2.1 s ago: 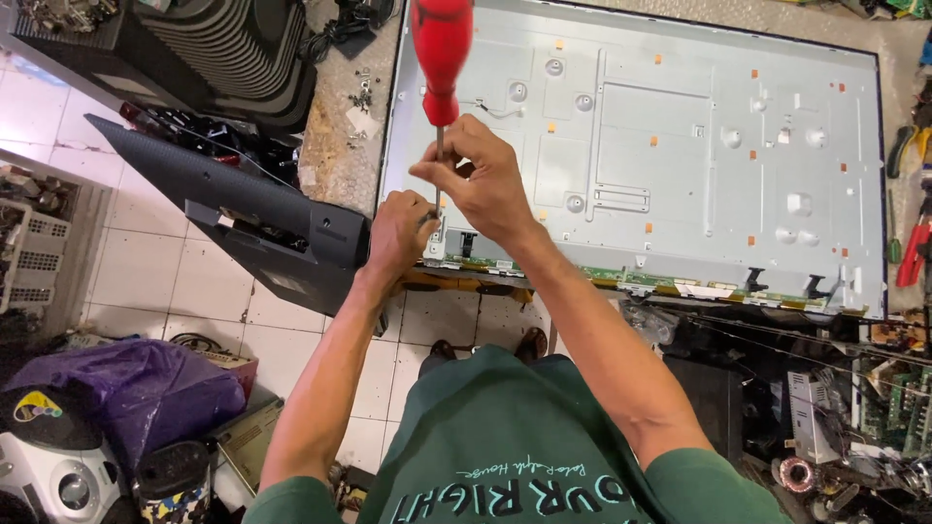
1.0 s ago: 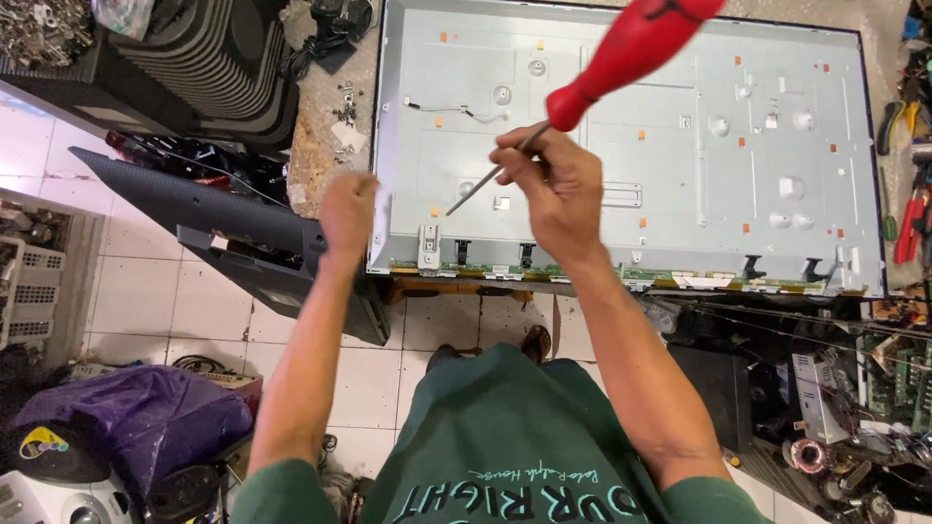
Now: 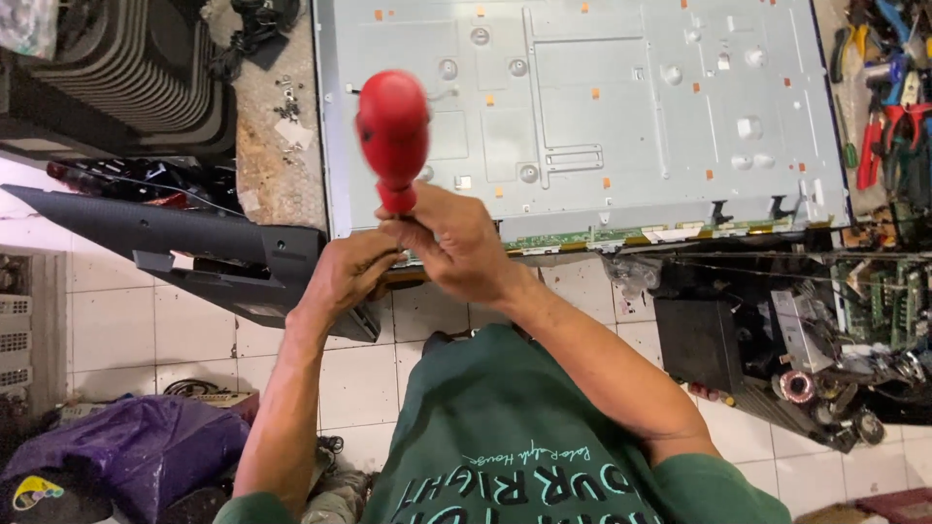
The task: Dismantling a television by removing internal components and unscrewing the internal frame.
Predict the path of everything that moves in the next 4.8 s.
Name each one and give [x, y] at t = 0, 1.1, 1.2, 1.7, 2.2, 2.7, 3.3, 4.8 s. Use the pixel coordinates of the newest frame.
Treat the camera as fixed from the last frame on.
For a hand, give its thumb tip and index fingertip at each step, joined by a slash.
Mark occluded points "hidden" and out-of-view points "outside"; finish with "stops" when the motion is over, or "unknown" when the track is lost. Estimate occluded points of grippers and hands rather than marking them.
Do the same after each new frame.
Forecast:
red-handled long screwdriver: [396, 192] [352, 239] [354, 244] [354, 217] [330, 282] [325, 215] [338, 234] [352, 248]
left hand: [401, 255]/[407, 245] [393, 270]/[385, 280] [390, 270]/[380, 281] [381, 263]/[370, 275] [371, 272]/[394, 254] [388, 270]/[393, 275] [379, 272]/[394, 261] [377, 272]/[393, 263]
right hand: [391, 220]/[372, 216] [355, 254]/[365, 257] [354, 255]/[367, 258] [329, 267]/[295, 150] [281, 239]/[258, 264] [285, 200]/[269, 193] [300, 263]/[290, 204] [349, 266]/[360, 265]

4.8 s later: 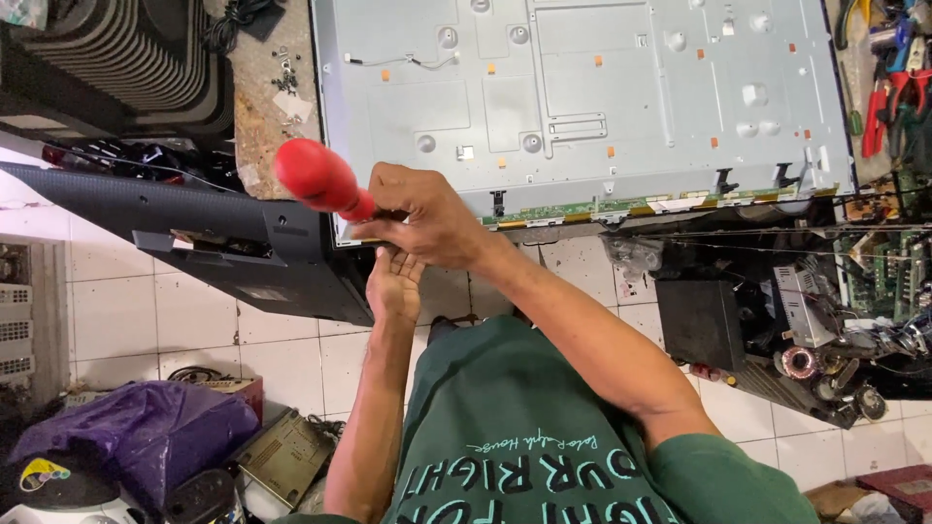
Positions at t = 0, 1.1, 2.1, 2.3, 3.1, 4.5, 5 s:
red-handled long screwdriver: [357, 205] [393, 174] [394, 177] [396, 172] [674, 129] [907, 88] [873, 50]
left hand: [379, 247]/[396, 239] [385, 253]/[398, 245] [381, 254]/[395, 248] [380, 254]/[395, 249] [304, 166]/[295, 170] [426, 209]/[398, 185] [394, 205]/[377, 192]
right hand: [354, 224]/[366, 223] [388, 199]/[368, 196] [381, 201]/[386, 217] [386, 202]/[384, 214] [545, 173]/[541, 135] [873, 164]/[884, 153] [882, 123]/[903, 109]

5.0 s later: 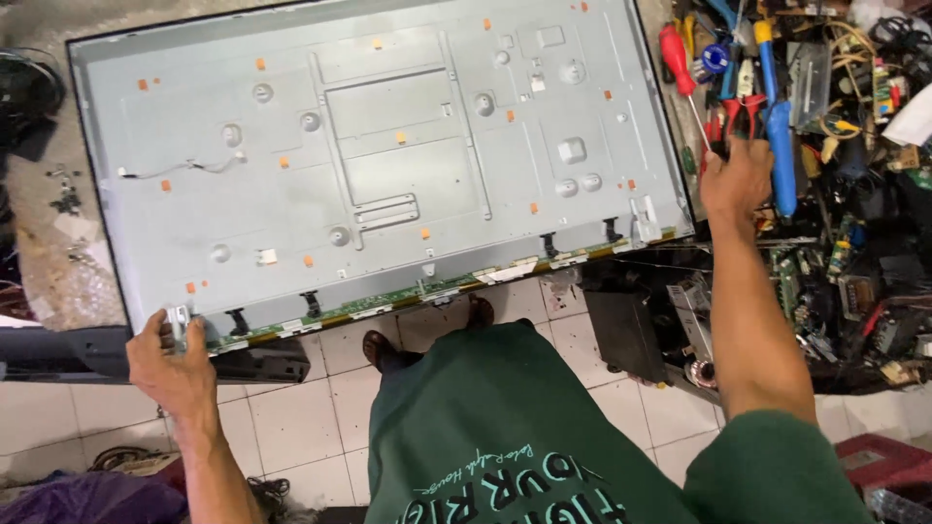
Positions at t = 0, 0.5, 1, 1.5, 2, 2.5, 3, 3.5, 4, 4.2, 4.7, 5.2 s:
small silver metal bracket: [178, 326] [145, 298] [334, 246] [53, 216] [2, 181] [45, 179] [29, 180] stops
small silver metal bracket: [647, 218] [657, 213] [376, 244] [93, 236] [27, 206] [49, 192] stops
left hand: [191, 320]/[161, 314] [121, 266]/[94, 252] [330, 239]/[308, 227] [86, 218]/[61, 196] [23, 176]/[11, 165] [26, 145]/outside [28, 184]/[11, 166] [2, 215]/outside [338, 334]/[336, 332] [358, 318]/[358, 337] [370, 318]/[369, 313] [250, 346]/[263, 348]
right hand: [709, 155]/[725, 140] [645, 231]/[668, 216] [380, 267]/[394, 241] [446, 250]/[455, 221] [585, 301]/[598, 286] [569, 295]/[578, 281] [556, 276]/[561, 261] [556, 285]/[556, 286] [516, 280]/[511, 287] [512, 280]/[506, 285] [457, 292]/[461, 294] [460, 292]/[462, 294]

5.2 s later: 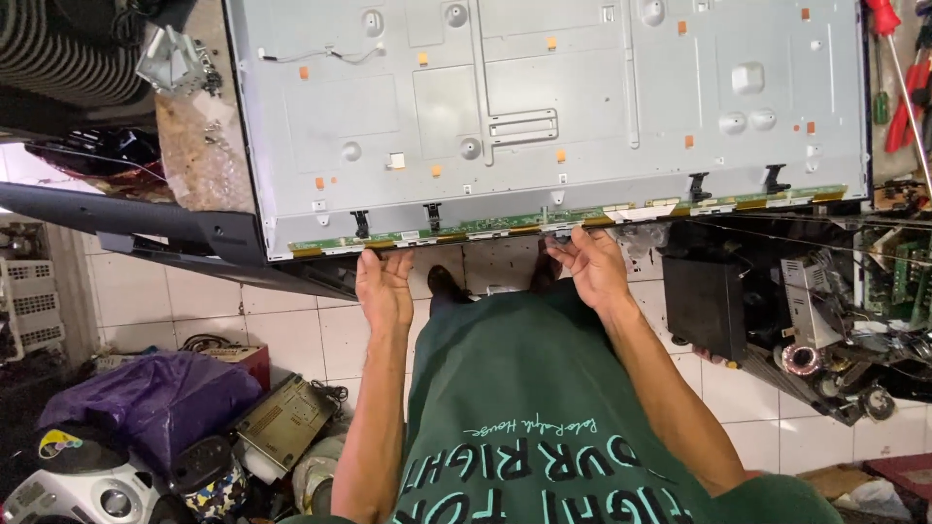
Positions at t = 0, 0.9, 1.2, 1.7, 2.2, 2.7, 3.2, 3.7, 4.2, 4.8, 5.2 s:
red-handled long screwdriver: [885, 25] [885, 25] [885, 25] [914, 22] outside outside outside stops
thin metal pry tool: hidden hidden hidden hidden hidden hidden hidden hidden hidden [927, 190] [904, 193]
left hand: [365, 254]/[376, 258] [270, 252]/[285, 241] [272, 262]/[284, 246] [289, 266]/[304, 246] [301, 259]/[313, 251] [302, 263]/[312, 247] [305, 267]/[317, 256] [304, 265]/[313, 255] [308, 264]/[320, 252] [438, 247]/[440, 249] [449, 244]/[448, 243]
right hand: [577, 231]/[577, 233] [681, 242]/[675, 236] [898, 267]/[889, 264] [897, 132]/[899, 122] [917, 94]/outside outside outside outside outside [903, 191]/[872, 205] [877, 194]/[859, 205]

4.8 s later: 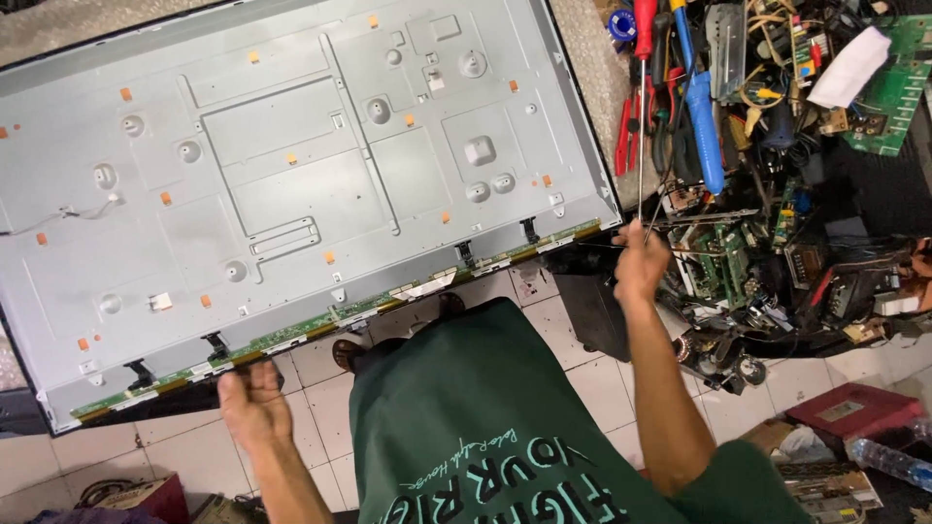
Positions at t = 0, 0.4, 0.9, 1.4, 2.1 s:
thin metal pry tool: [654, 213] [644, 215] [646, 205] [630, 218] [536, 255]
left hand: [232, 371]/[233, 373] [253, 360]/[251, 359] [258, 358]/[261, 369] [279, 351]/[281, 363] [358, 329]/[346, 346]
right hand: [637, 217]/[622, 231] [625, 220]/[617, 231] [632, 214]/[620, 232] [619, 221]/[608, 241] [505, 266]/[520, 285]

